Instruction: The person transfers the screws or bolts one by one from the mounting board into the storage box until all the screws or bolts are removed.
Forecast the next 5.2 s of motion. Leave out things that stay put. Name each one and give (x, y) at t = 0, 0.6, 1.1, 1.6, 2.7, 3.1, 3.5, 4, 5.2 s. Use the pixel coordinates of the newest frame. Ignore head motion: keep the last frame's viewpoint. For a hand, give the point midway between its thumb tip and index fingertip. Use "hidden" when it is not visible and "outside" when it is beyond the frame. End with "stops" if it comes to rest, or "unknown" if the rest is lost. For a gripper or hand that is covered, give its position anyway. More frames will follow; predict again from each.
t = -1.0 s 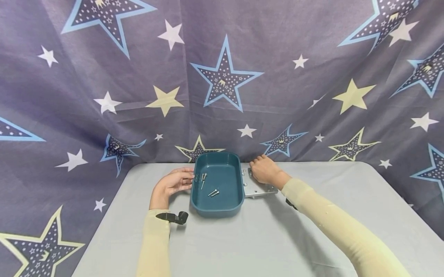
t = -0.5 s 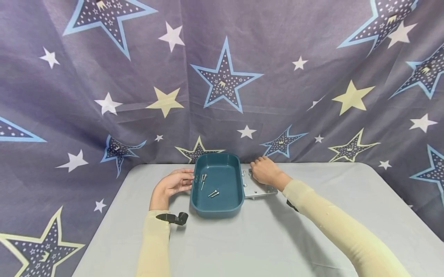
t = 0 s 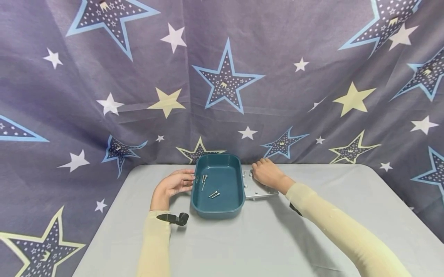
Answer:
small silver screw: hidden hidden hidden hidden hidden hidden hidden (248, 153) (224, 152)
right hand: (250, 170) (250, 170) (250, 170) (249, 170) (250, 169) (248, 165) (246, 160) (246, 154) (223, 152)

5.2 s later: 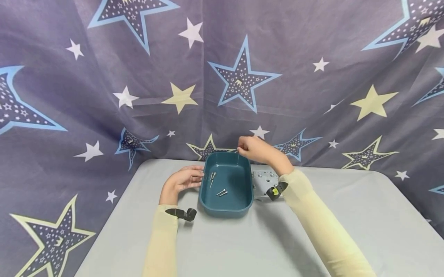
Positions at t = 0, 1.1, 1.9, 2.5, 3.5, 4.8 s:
small silver screw: (235, 151) (229, 160) (223, 169) (220, 174) (220, 179) (218, 182)
right hand: (234, 150) (226, 159) (219, 165) (217, 169) (216, 174) (214, 177)

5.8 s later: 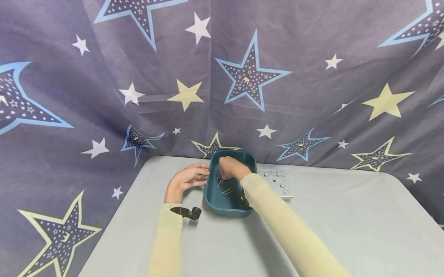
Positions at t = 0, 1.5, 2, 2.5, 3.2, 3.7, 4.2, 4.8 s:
right hand: (220, 175) (220, 175) (220, 176) (219, 176) (220, 173) (232, 163) (243, 162) (255, 167)

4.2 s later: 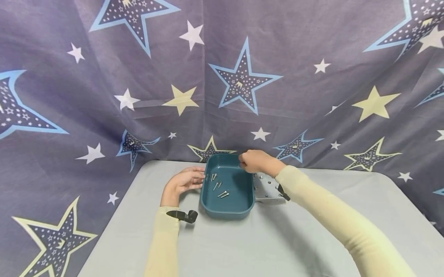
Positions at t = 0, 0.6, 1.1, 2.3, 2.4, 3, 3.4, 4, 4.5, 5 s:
right hand: (239, 165) (250, 169) (252, 171) (249, 174) stops

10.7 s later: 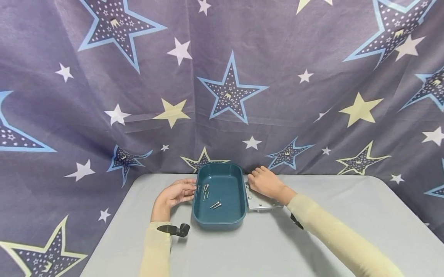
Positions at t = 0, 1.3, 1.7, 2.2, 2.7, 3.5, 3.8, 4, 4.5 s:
small silver screw: hidden hidden hidden hidden (248, 168) (233, 169) (228, 171) (225, 172) (223, 182)
right hand: (245, 180) (247, 178) (248, 177) (250, 174) (247, 169) (231, 168) (225, 169) (222, 170) (221, 177)

